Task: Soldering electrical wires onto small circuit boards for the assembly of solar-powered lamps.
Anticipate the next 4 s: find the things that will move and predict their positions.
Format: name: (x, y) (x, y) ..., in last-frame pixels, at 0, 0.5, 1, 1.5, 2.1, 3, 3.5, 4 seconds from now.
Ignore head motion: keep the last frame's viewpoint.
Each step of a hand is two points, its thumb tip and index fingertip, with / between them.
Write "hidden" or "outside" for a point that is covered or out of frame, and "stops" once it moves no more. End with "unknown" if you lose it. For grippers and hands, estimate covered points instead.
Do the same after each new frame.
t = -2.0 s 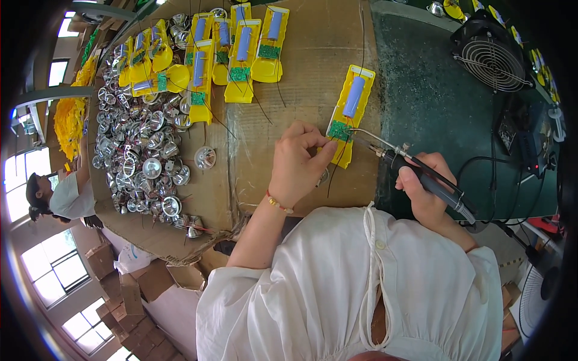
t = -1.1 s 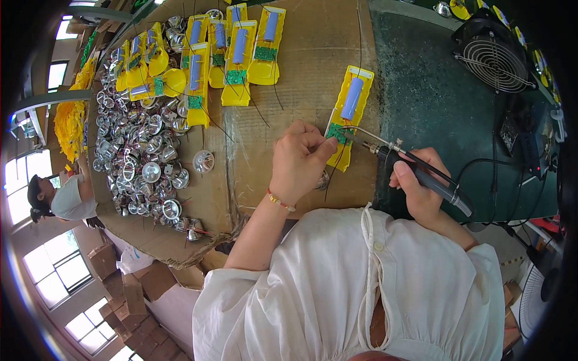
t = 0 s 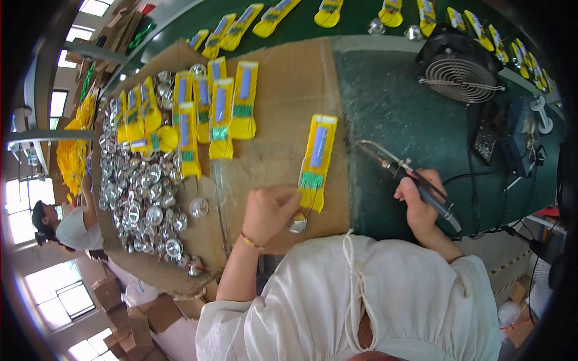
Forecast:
soldering iron with solder feeder: (415, 185) (413, 183) (426, 174) (423, 176) (413, 195) (394, 190) (395, 189) (393, 185)
yellow lamp housing with battery: (317, 162) (380, 13) stops
yellow lamp housing with battery: (329, 11) (342, 5) (324, 104) (319, 138) stops
silver reflector cup with wires: (297, 223) (370, 32) stops
silver reflector cup with wires: (199, 208) (199, 208) (199, 208) (233, 203) (285, 195) hidden hidden hidden
left hand: (298, 189)/(297, 188) (339, 5)/(329, 7) (312, 135)/(309, 135) (193, 183)/(183, 183) (287, 176)/(284, 172) (309, 165)/(305, 168) stops
right hand: (403, 179)/(409, 173) (396, 177)/(404, 174) (414, 166)/(416, 163) (412, 167)/(414, 163) (393, 188)/(398, 180) (373, 183)/(379, 178) (375, 181)/(381, 175) (367, 177)/(374, 173)

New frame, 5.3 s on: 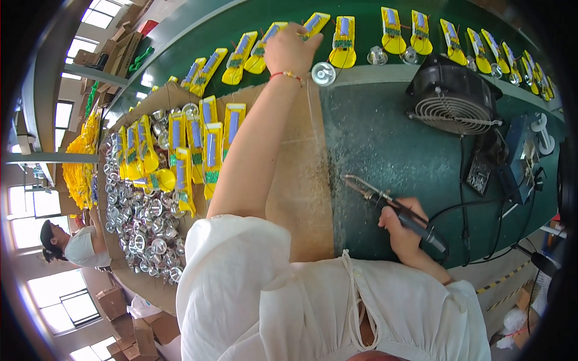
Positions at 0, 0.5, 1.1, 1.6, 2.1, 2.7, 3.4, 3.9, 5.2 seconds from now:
soldering iron with solder feeder: (400, 215) (411, 202) (410, 208) (372, 233) (366, 233) (373, 231) (369, 231) (359, 223) (407, 217)
yellow lamp housing with battery: (312, 27) (296, 118) (294, 182) (294, 182) (294, 182) (294, 182) (294, 182) (294, 182) (290, 184)
left hand: (320, 41)/(305, 38) (307, 155)/(298, 163) (168, 206)/(166, 207) (286, 215)/(283, 215) (292, 211)/(288, 213) (292, 211)/(288, 213) (286, 215)/(283, 214) (296, 210)/(286, 218) (299, 205)/(278, 220)
right hand: (383, 208)/(391, 206) (402, 196)/(403, 192) (398, 199)/(400, 194) (351, 228)/(357, 222) (343, 226)/(352, 221) (354, 224)/(360, 219) (349, 224)/(354, 218) (338, 219)/(345, 214) (387, 211)/(390, 206)

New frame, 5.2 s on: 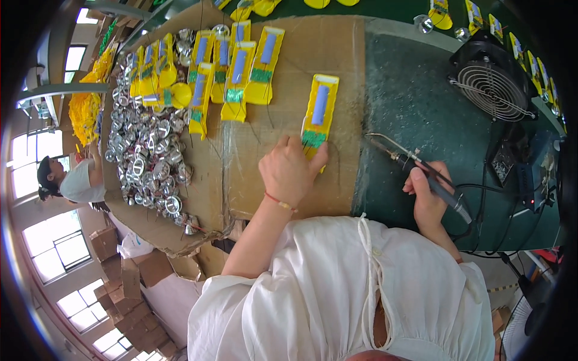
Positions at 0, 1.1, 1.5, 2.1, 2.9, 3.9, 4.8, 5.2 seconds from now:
soldering iron with solder feeder: (430, 180) (428, 173) (433, 172) (441, 166) (438, 164) (435, 167) (420, 188) (396, 178)
yellow lamp housing with battery: (318, 117) outside stops
yellow lamp housing with battery: hidden (300, 8) (136, 66) (316, 114) stops
yellow lamp housing with battery: hidden outside (119, 75) (126, 86) stops
left hand: (321, 144)/(295, 157) (274, 22)/(273, 20) (131, 75)/(133, 76) (304, 133)/(300, 126) (139, 154)/(147, 161) (232, 183)/(193, 172) (284, 151)/(282, 149) (314, 145)/(310, 146)
right hand: (412, 168)/(415, 165) (417, 168)/(422, 168) (423, 164)/(426, 162) (432, 155)/(430, 153) (431, 153)/(429, 155) (424, 155)/(425, 153) (403, 176)/(410, 169) (372, 166)/(381, 163)

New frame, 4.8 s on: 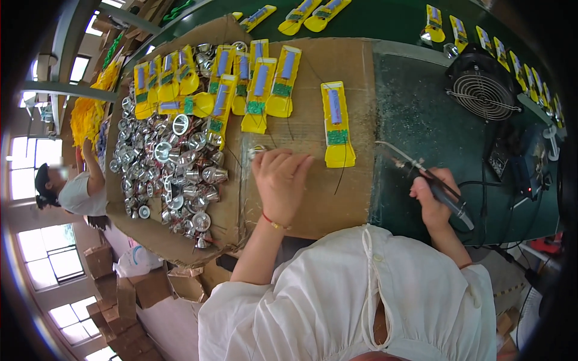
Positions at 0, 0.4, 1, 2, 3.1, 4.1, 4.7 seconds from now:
soldering iron with solder feeder: (433, 187) (411, 178) (407, 180) (428, 181) (408, 170) (436, 178) (442, 177)
yellow lamp housing with battery: (337, 125) (337, 125) (337, 125) (337, 125) (337, 125) (340, 121) (407, 22)
yellow lamp housing with battery: hidden hidden hidden hidden hidden (353, 24) (375, 5)
silver reflector cup with wires: hidden (338, 177) (336, 176) (337, 178) (339, 178) (341, 179) (399, 37)
left hand: (307, 158)/(304, 156) (335, 153)/(331, 154) (333, 155)/(329, 157) (332, 154)/(327, 156) (334, 149)/(330, 151) (327, 147)/(323, 152) (384, 19)/(370, 17)
right hand: (417, 177)/(422, 171) (390, 169)/(397, 167) (390, 171)/(396, 167) (411, 169)/(416, 166) (387, 160)/(394, 157) (425, 168)/(428, 165) (430, 168)/(433, 168)

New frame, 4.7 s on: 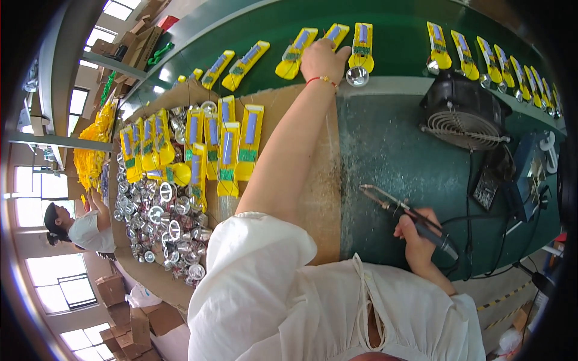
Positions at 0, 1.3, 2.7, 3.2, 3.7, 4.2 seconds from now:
soldering iron with solder feeder: (416, 222) (405, 239) (388, 243) (383, 243) (377, 233) (384, 236)
yellow lamp housing with battery: (334, 39) (313, 188) stops
left hand: (347, 52)/(333, 52) (281, 212)/(282, 210) (303, 216)/(300, 210) (303, 212)/(301, 211) stops
right hand: (402, 215)/(407, 213) (389, 234)/(395, 227) (369, 234)/(375, 227) (362, 235)/(370, 228) (355, 226)/(362, 220) (364, 226)/(371, 219)

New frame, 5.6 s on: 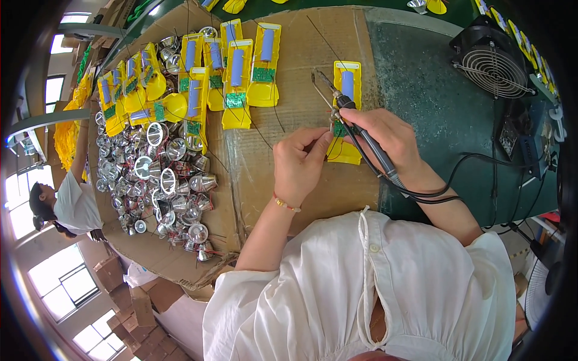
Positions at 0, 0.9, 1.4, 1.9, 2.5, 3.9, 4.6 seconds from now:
soldering iron with solder feeder: (359, 132) (358, 134) (454, 166) (450, 158) (453, 161) (440, 188) (427, 181)
yellow lamp housing with battery: (346, 113) (352, 114) (412, 16) outside stops
yellow lamp housing with battery: hidden outside outside outside (344, 114) stops
silver reflector cup with wires: hidden hidden (395, 60) (407, 1) stops
silver reflector cup with wires: hidden hidden hidden hidden hidden (311, 155) (326, 183)
silver reflector cup with wires: hidden hidden hidden hidden hidden (277, 163) (318, 125)
left hand: (328, 134)/(328, 132) (327, 136)/(327, 128) (382, 31)/(376, 34) outside/(342, 1) (222, 161)/(218, 150) (248, 144)/(251, 140) (331, 151)/(327, 148)
right hand: (357, 134)/(346, 109) (350, 130)/(346, 110) (438, 152)/(444, 140) (438, 150)/(444, 139) (442, 154)/(444, 142) (417, 181)/(425, 167) (402, 171)/(409, 163)

